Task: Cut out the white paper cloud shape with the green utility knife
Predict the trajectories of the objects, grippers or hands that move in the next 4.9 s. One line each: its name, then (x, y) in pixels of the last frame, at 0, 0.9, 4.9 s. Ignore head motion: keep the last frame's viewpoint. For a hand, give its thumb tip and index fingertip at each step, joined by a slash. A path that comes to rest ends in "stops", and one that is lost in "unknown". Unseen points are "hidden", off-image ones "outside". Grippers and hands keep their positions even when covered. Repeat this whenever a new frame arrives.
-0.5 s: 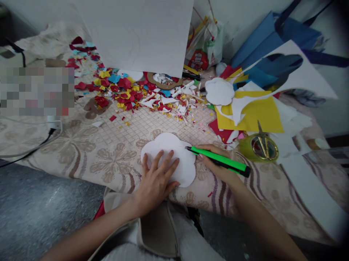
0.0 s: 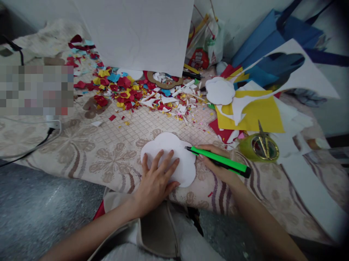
green utility knife: (219, 159) (226, 159) (213, 152)
left hand: (177, 179)/(179, 162) (170, 183)/(181, 169) (174, 172)/(178, 160)
right hand: (201, 155)/(196, 148) (203, 154)/(197, 148) (196, 146)/(192, 141)

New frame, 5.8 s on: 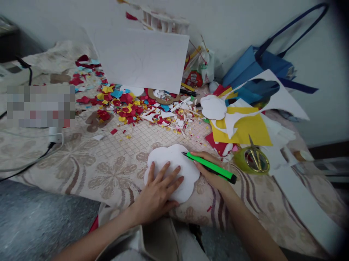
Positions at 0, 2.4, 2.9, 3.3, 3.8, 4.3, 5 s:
left hand: (176, 202)/(184, 180) (174, 186)/(181, 175) stops

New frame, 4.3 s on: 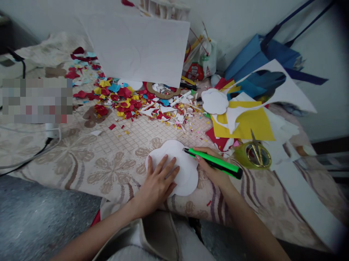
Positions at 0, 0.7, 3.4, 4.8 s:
left hand: (173, 182)/(179, 171) (162, 180)/(175, 171) stops

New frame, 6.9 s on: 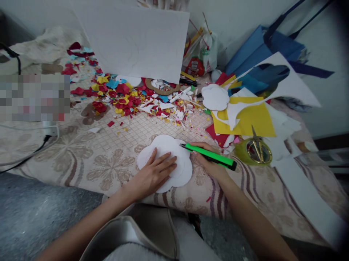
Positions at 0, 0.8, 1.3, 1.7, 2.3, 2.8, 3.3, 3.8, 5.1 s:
green utility knife: (209, 155) (215, 151) (212, 154) (210, 157) (219, 157) (212, 159) (211, 159) (207, 156) (209, 162)
left hand: (167, 175)/(177, 167) (169, 175)/(178, 168) (170, 175)/(178, 167) (171, 175)/(180, 167) (173, 175)/(179, 166) (175, 176)/(182, 165) stops

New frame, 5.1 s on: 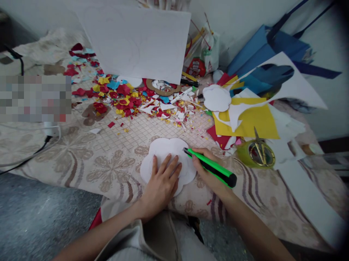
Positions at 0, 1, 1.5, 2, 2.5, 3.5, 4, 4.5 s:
green utility knife: (210, 165) (209, 168) (211, 165) (220, 164) (211, 163) (209, 162) (212, 164) (211, 164)
left hand: (176, 177)/(182, 167) (175, 177)/(182, 166) (170, 180)/(180, 172) (181, 186)/(184, 173) (181, 186)/(185, 172) (177, 181)/(183, 170) stops

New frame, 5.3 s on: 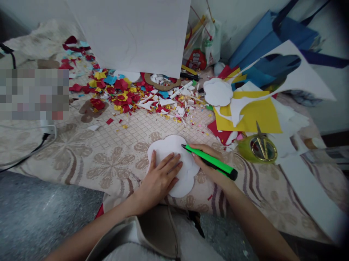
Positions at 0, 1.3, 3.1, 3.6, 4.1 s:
green utility knife: (210, 159) (210, 163) hidden hidden (220, 157)

